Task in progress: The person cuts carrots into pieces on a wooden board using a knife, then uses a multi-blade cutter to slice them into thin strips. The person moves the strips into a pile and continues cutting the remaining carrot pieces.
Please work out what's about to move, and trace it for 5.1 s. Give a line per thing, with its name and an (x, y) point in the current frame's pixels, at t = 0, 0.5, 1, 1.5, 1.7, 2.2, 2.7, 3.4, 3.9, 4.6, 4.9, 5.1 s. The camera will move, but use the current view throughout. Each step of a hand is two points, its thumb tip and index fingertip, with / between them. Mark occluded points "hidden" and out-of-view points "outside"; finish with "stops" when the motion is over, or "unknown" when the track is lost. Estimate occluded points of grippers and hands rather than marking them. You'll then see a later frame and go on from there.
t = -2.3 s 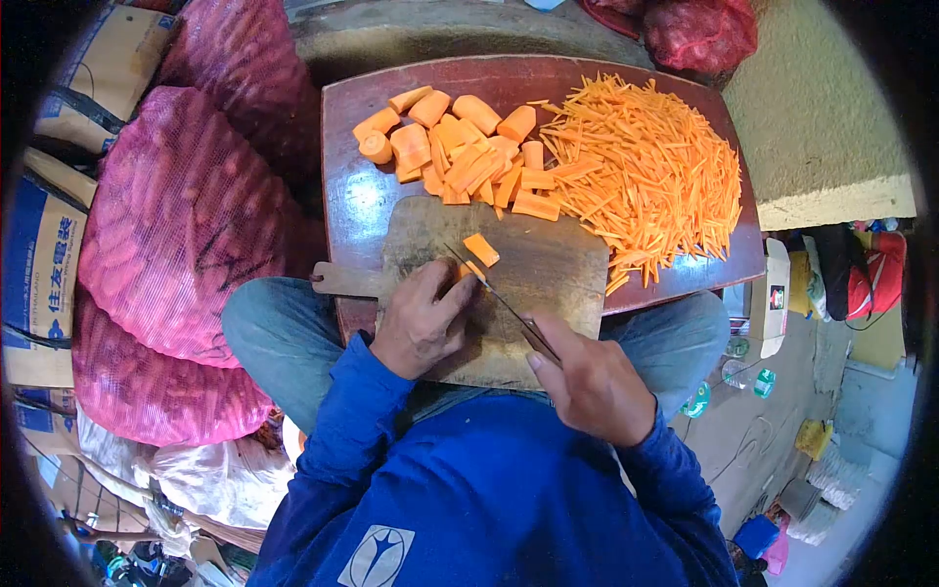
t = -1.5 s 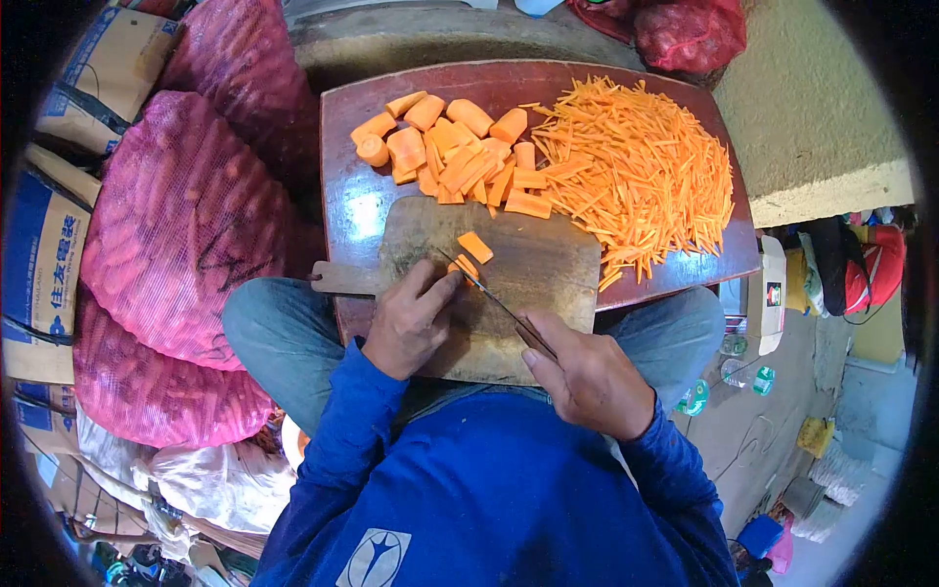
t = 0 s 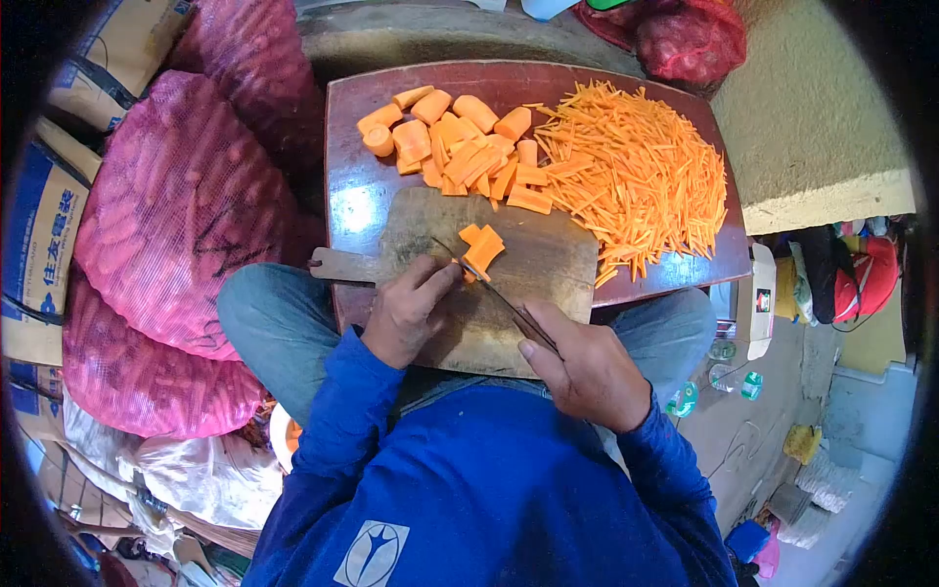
cleaver with wooden handle: (496, 295) (484, 282) (492, 295) (482, 286) (488, 292) (483, 291) (485, 290) (518, 257) (546, 298) (524, 179) (588, 285) (586, 290)
peeled carrot chunk: (465, 270) (469, 270) (472, 270) (468, 269) (468, 268) (473, 270) (469, 266) (480, 260) (486, 258) (445, 162) (458, 165) (458, 165)
left hand: (441, 293)/(457, 268) (439, 294)/(456, 272) (436, 308)/(453, 266) (435, 290)/(452, 266) (433, 295)/(451, 268) (438, 294)/(453, 272) (434, 298)/(448, 265) (466, 292)/(467, 263) (490, 293)/(489, 238) (438, 181)/(440, 137) (434, 186)/(434, 140) (420, 179)/(424, 137)
right hand: (525, 349)/(525, 307) (506, 323)/(507, 289) (527, 354)/(521, 311) (506, 330)/(508, 293) (516, 345)/(517, 304) (510, 340)/(510, 299) (517, 340)/(515, 304) (548, 298)/(540, 261) (577, 320)/(558, 317) (536, 226)/(533, 206) (633, 322)/(621, 286) (639, 322)/(626, 294)

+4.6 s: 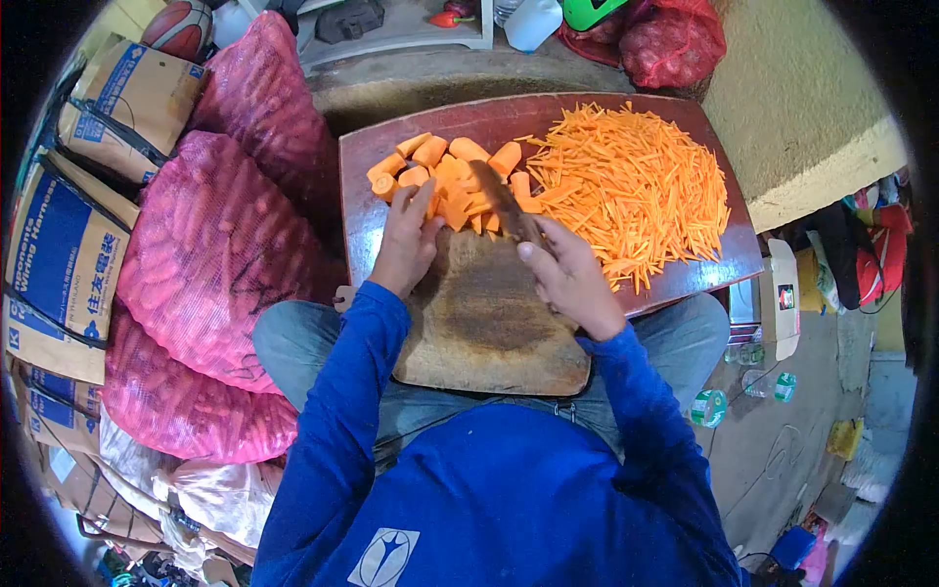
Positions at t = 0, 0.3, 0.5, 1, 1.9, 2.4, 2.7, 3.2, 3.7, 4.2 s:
cleaver with wooden handle: (508, 210) (581, 300) (584, 307) (542, 229) (500, 316) (500, 326) (480, 305) (490, 318) (477, 303) (468, 290)
short round carrot chunk: (384, 186) (384, 186) (384, 186) (383, 187) (454, 296) stops
left hand: (439, 220)/(435, 181) (435, 225)/(429, 184) (422, 220)/(419, 182) (394, 206)/(372, 166) (462, 312)/(453, 290) stops
right hand: (521, 251)/(520, 233) (626, 331)/(614, 298) (637, 331)/(623, 306) (588, 255)/(573, 229) (531, 365)/(525, 324) (525, 384)/(523, 332) (501, 344)/(500, 312) (519, 368)/(515, 330) (502, 348)/(498, 314) (489, 321)/(485, 290)

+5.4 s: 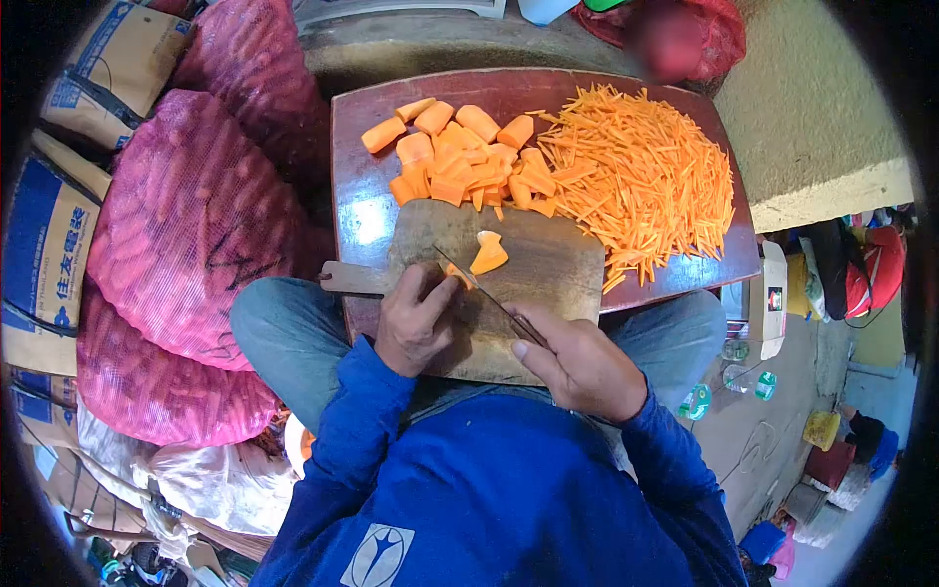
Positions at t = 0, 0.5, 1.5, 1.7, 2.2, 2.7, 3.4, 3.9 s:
cleaver with wooden handle: (490, 298) (463, 278) (474, 291) (476, 301) (465, 282) (470, 303) (466, 307) (462, 294)
right hand: (519, 350)/(512, 311) (487, 317)/(485, 284) (501, 339)/(499, 305) (503, 351)/(498, 315) (488, 322)/(491, 299) (492, 346)/(495, 318) (495, 351)/(495, 319) (490, 339)/(490, 311)

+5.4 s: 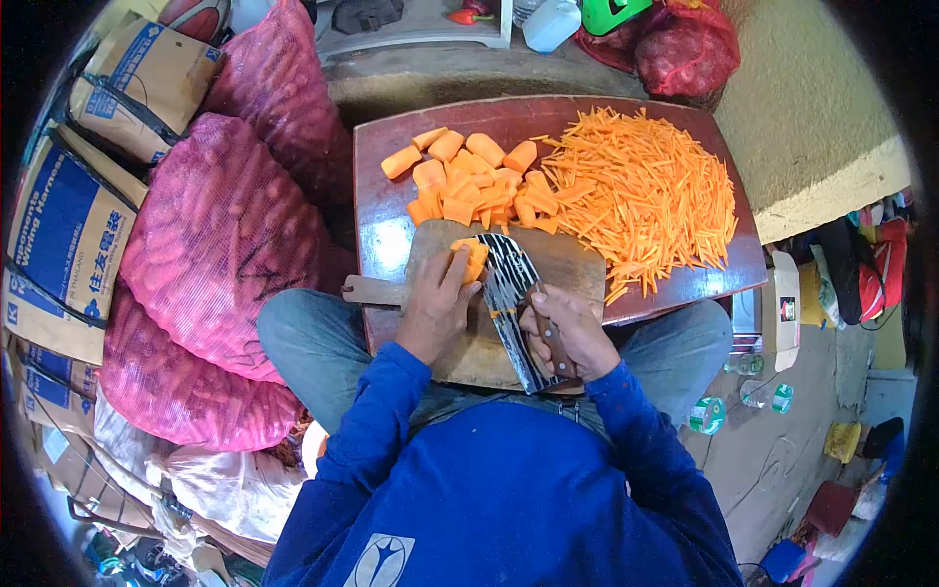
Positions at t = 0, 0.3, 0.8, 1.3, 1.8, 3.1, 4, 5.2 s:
cleaver with wooden handle: (516, 301) (486, 268) (507, 251) (481, 248) (492, 290) (516, 309) (510, 293) (504, 294)
short round carrot chunk: (471, 258) (438, 208) stops
long tapered carrot chunk: (401, 161) (401, 161) (401, 161) (402, 158) (388, 152) (476, 287) stops
left hand: (470, 288)/(466, 248) (433, 235)/(430, 199) (419, 198)/(408, 166) (400, 178)/(392, 154) (387, 167)/(378, 149) (473, 316)/(483, 283) stops
right hand: (534, 291)/(533, 310) (495, 257)/(496, 280) (515, 287)/(515, 277) (498, 281)/(504, 278) (509, 331)/(509, 298) (544, 369)/(541, 315) (535, 345)/(534, 305) (532, 344)/(528, 303)

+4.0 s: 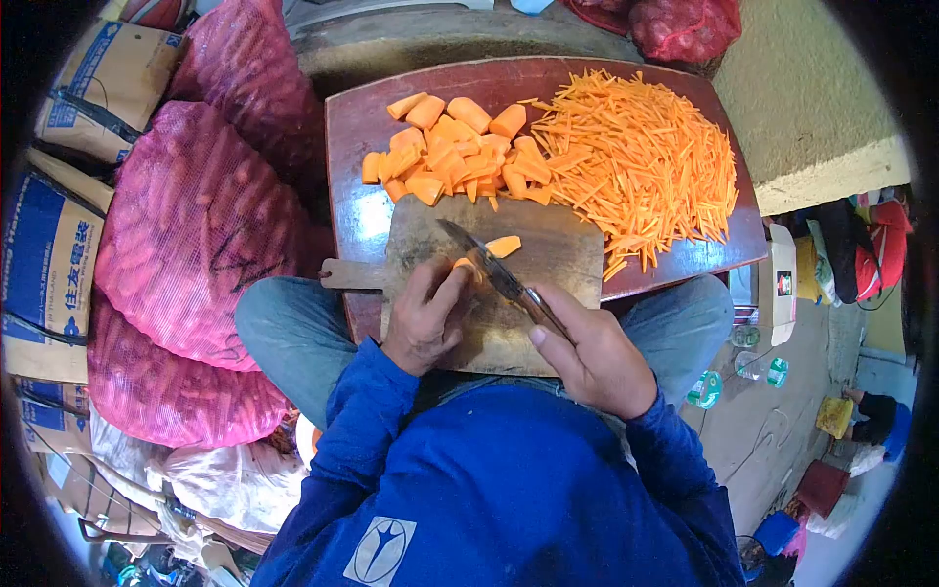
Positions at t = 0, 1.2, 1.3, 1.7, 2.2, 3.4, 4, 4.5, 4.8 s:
cleaver with wooden handle: (502, 277) (496, 280) (495, 281) (484, 276) (496, 290) (485, 292) (469, 279) (482, 284) (482, 286)
right hand: (532, 335)/(529, 290) (529, 335)/(522, 288) (525, 339)/(519, 292) (504, 321)/(499, 284) (526, 348)/(521, 305) (514, 346)/(509, 301) (494, 323)/(497, 291) (512, 340)/(510, 302) (510, 341)/(510, 307)

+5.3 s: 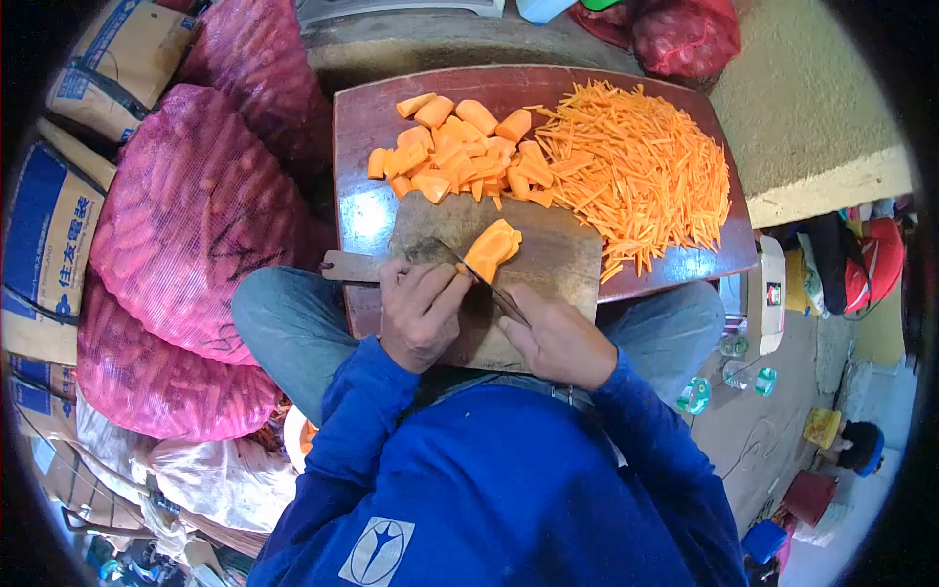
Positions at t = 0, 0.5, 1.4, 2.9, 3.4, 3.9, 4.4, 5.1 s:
cleaver with wooden handle: (481, 280) (487, 280) (499, 275) (519, 246) stops
long tapered carrot chunk: (467, 270) (463, 269) (474, 269) (416, 161) (395, 178) (395, 178) hidden hidden
left hand: (455, 290)/(469, 270) (450, 296)/(461, 272) (446, 290)/(454, 268) (417, 176)/(418, 147) (493, 274)/(496, 188) (457, 213)/(468, 165) (422, 127)/(426, 94) (449, 105)/(447, 84)
right hand: (505, 323)/(508, 299) (518, 337)/(512, 300) (528, 328)/(525, 305) (537, 253)/(524, 258) (563, 249)/(538, 249) (558, 250)/(531, 251) stops

